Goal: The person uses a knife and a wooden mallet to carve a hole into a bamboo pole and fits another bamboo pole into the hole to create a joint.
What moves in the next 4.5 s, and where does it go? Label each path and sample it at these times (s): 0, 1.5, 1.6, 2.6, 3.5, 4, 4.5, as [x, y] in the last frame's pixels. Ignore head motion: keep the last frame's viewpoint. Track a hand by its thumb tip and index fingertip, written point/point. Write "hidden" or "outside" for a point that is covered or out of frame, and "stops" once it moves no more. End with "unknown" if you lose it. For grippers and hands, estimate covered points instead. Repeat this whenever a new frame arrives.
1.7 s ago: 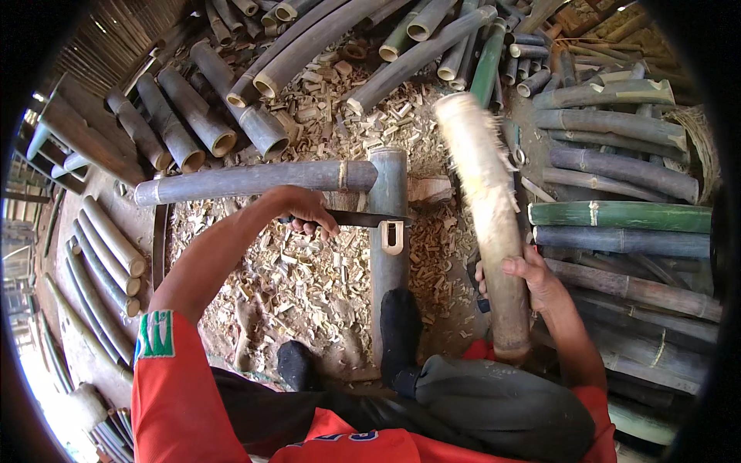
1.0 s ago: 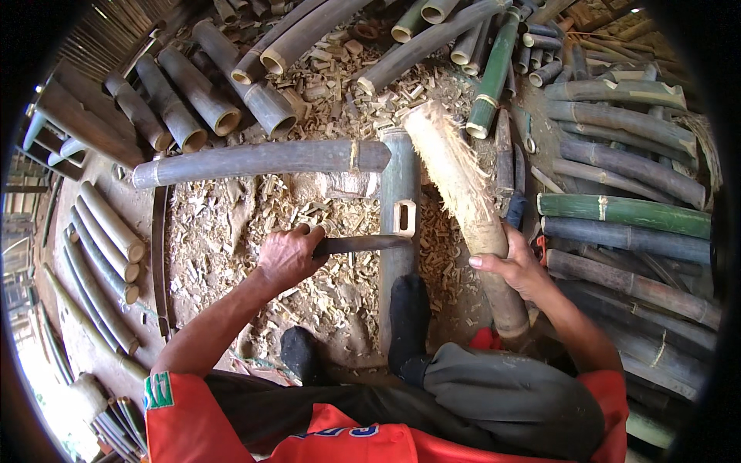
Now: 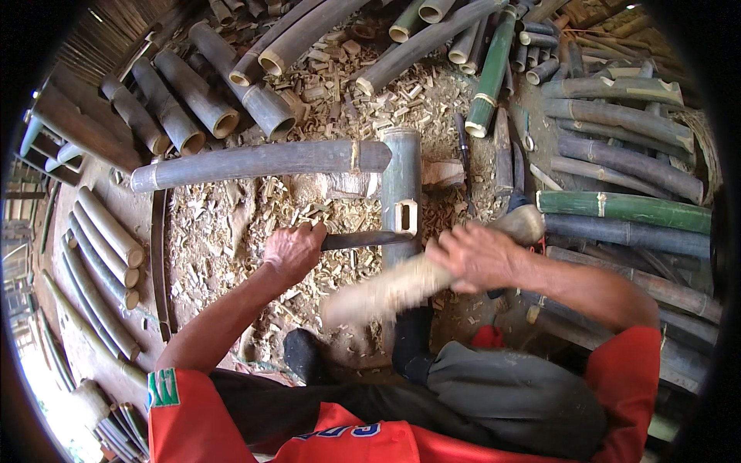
straight knife with dark wrapped handle: [342, 241] [356, 242] [356, 240] [361, 231] [355, 195] stops
frayed wooden mallet: [431, 270] [447, 250] [455, 241] [429, 321] [487, 207] [469, 214] [453, 232]
left hand: [312, 241]/[312, 237] [329, 241]/[328, 240] [329, 241]/[328, 240] [352, 248]/[348, 241] [347, 201]/[320, 201] [344, 204]/[317, 203] [346, 208]/[320, 204]
right hand: [456, 276]/[438, 245] [474, 263]/[458, 230] [475, 257]/[460, 224] [466, 312]/[450, 285] [483, 250]/[490, 208] [465, 271]/[483, 219] [464, 277]/[469, 231]

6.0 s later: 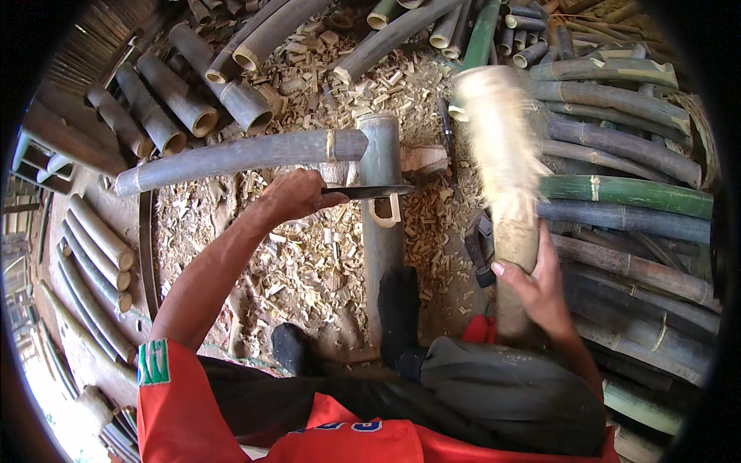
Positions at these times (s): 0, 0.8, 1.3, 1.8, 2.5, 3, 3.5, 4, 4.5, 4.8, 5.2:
straight knife with dark wrapped handle: [347, 192] [330, 191] [335, 193] [323, 235] [319, 226] [321, 218] [337, 211] [340, 235] [351, 190] [352, 194] [333, 207]
frayed wooden mallet: [512, 206] [471, 200] [443, 190] [456, 197] [417, 272] [417, 222] [413, 287] [416, 292] [483, 193] [486, 236] [488, 238]
left hand: [345, 203]/[308, 207] [321, 199]/[292, 205] [323, 201]/[292, 208] [305, 243]/[300, 227] [286, 230]/[288, 220] [297, 229]/[290, 228] [321, 212]/[315, 208] [332, 238]/[314, 229] [345, 196]/[315, 200] [350, 204]/[316, 205] [337, 212]/[314, 207]
right hand: [493, 270]/[522, 222] [466, 246]/[486, 196] [432, 256]/[451, 202] [454, 245]/[468, 183] [446, 258]/[415, 227] [433, 228]/[414, 201] [441, 305]/[419, 262] [449, 309]/[424, 263] [480, 239]/[491, 188] [486, 267]/[500, 221] [488, 273]/[500, 223]

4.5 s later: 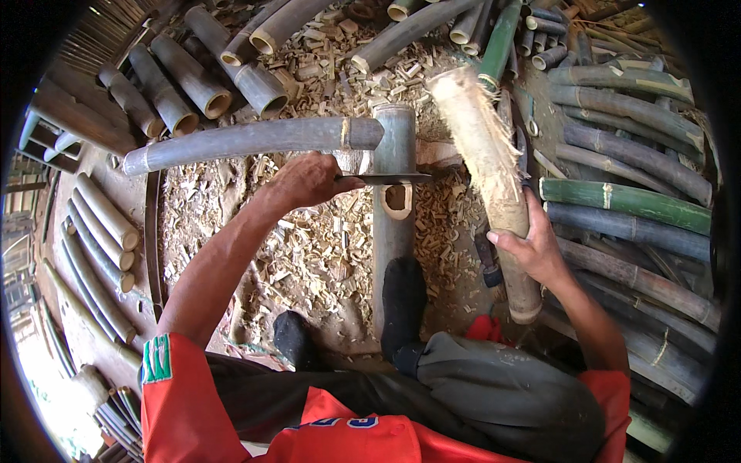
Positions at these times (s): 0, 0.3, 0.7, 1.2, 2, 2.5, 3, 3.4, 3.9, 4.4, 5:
straight knife with dark wrapped handle: [364, 179] [364, 183] [344, 195] [351, 219] [350, 211] [364, 181] [364, 185] [345, 186] [341, 180] [346, 181] [333, 217]
frayed wooden mallet: [498, 191] [497, 234] [499, 237] [443, 255] [454, 201] [510, 191] [490, 249] [493, 209] [459, 214] [449, 212] [464, 198]
left hand: [357, 185]/[326, 187] [362, 193]/[327, 193] [348, 200]/[325, 194] [326, 222]/[323, 216] [329, 215]/[324, 214] [360, 191]/[334, 191] [358, 192]/[322, 193] [335, 196]/[316, 198] [336, 189]/[304, 191] [337, 191]/[305, 192] [313, 225]/[307, 212]
right hand: [492, 237]/[506, 186] [495, 267]/[511, 221] [497, 273]/[511, 223] [480, 267]/[474, 223] [478, 211]/[464, 176] [498, 232]/[522, 178] [492, 274]/[507, 226] [486, 247]/[508, 194] [454, 252]/[469, 192] [439, 257]/[463, 194] [464, 246]/[463, 199]

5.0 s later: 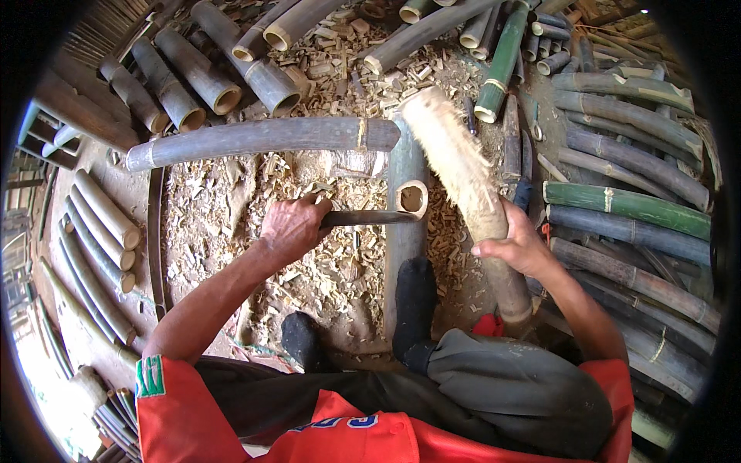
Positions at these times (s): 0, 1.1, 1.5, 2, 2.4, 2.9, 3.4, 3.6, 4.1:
straight knife with dark wrapped handle: [345, 218] [344, 213] [344, 204] [364, 216] [360, 215] [361, 212] [377, 184] stops
frayed wooden mallet: [477, 201] [429, 248] [435, 265] [434, 279] [456, 232] [466, 207] [519, 194] [500, 234] [506, 232]
left hand: [325, 225]/[319, 212] [313, 209]/[314, 205] [331, 222]/[325, 219] [353, 226]/[339, 213] [331, 217]/[330, 211] [334, 212]/[332, 207] [373, 192]/[349, 193] [372, 193]/[344, 196] [372, 195]/[341, 196]
right hand: [477, 248]/[475, 201] [448, 255]/[428, 224] [450, 273]/[434, 240] [458, 297]/[443, 253] [480, 248]/[462, 212] [483, 223]/[468, 185] [511, 227]/[526, 179] [500, 255]/[512, 210] [503, 265]/[517, 220]

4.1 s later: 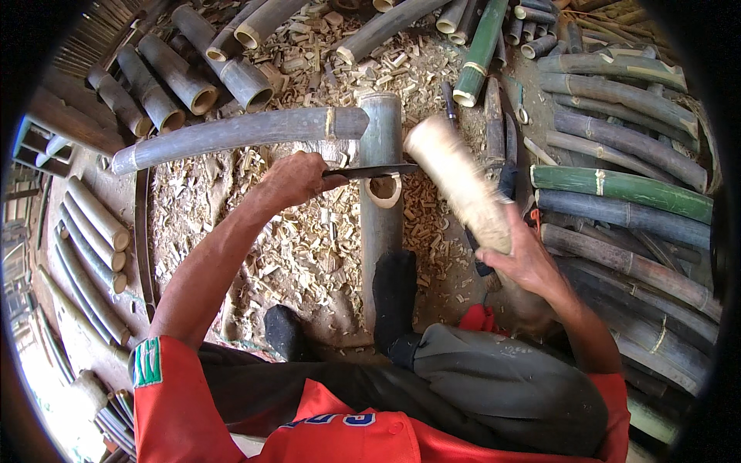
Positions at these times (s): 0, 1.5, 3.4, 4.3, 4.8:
straight knife with dark wrapped handle: [351, 174] [343, 196] [295, 200] [267, 220] [267, 220]
frayed wooden mallet: [484, 215] [459, 246] [412, 214] [430, 291] [430, 291]
left hand: [345, 185]/[314, 188] [315, 204]/[328, 174] [285, 214]/[297, 176] [148, 211]/[140, 184] [121, 218]/[124, 221]
right hand: [482, 250]/[496, 203] [488, 254]/[477, 207] [445, 240]/[429, 190] [445, 274]/[455, 250] [462, 261]/[467, 244]

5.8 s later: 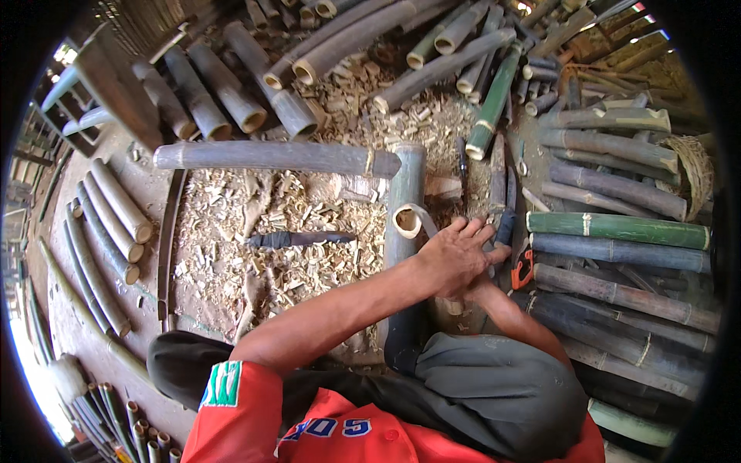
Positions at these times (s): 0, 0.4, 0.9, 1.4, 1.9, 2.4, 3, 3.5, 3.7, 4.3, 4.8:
curved carving knife with black handle: [432, 227] [421, 223] [409, 208] [418, 292] [377, 250] [411, 267] [422, 272] [377, 231] [383, 242] [381, 241] [409, 224]
left hand: [455, 288]/[505, 249] [461, 251]/[493, 220] [456, 208]/[434, 156] [424, 275]/[460, 238] [340, 263]/[340, 248] [390, 319]/[371, 291] [426, 317]/[401, 297] [348, 262]/[337, 250] [355, 276]/[344, 259] [354, 274]/[343, 256] [375, 233]/[377, 225]
right hand: [434, 275]/[438, 254] [456, 253]/[449, 235] [438, 207]/[436, 202] [403, 265]/[403, 259] [396, 244]/[376, 248] [413, 246]/[404, 257] [416, 250]/[410, 265] [399, 222]/[386, 224] [398, 232]/[384, 234] [394, 230]/[382, 232] [411, 230]/[402, 225]

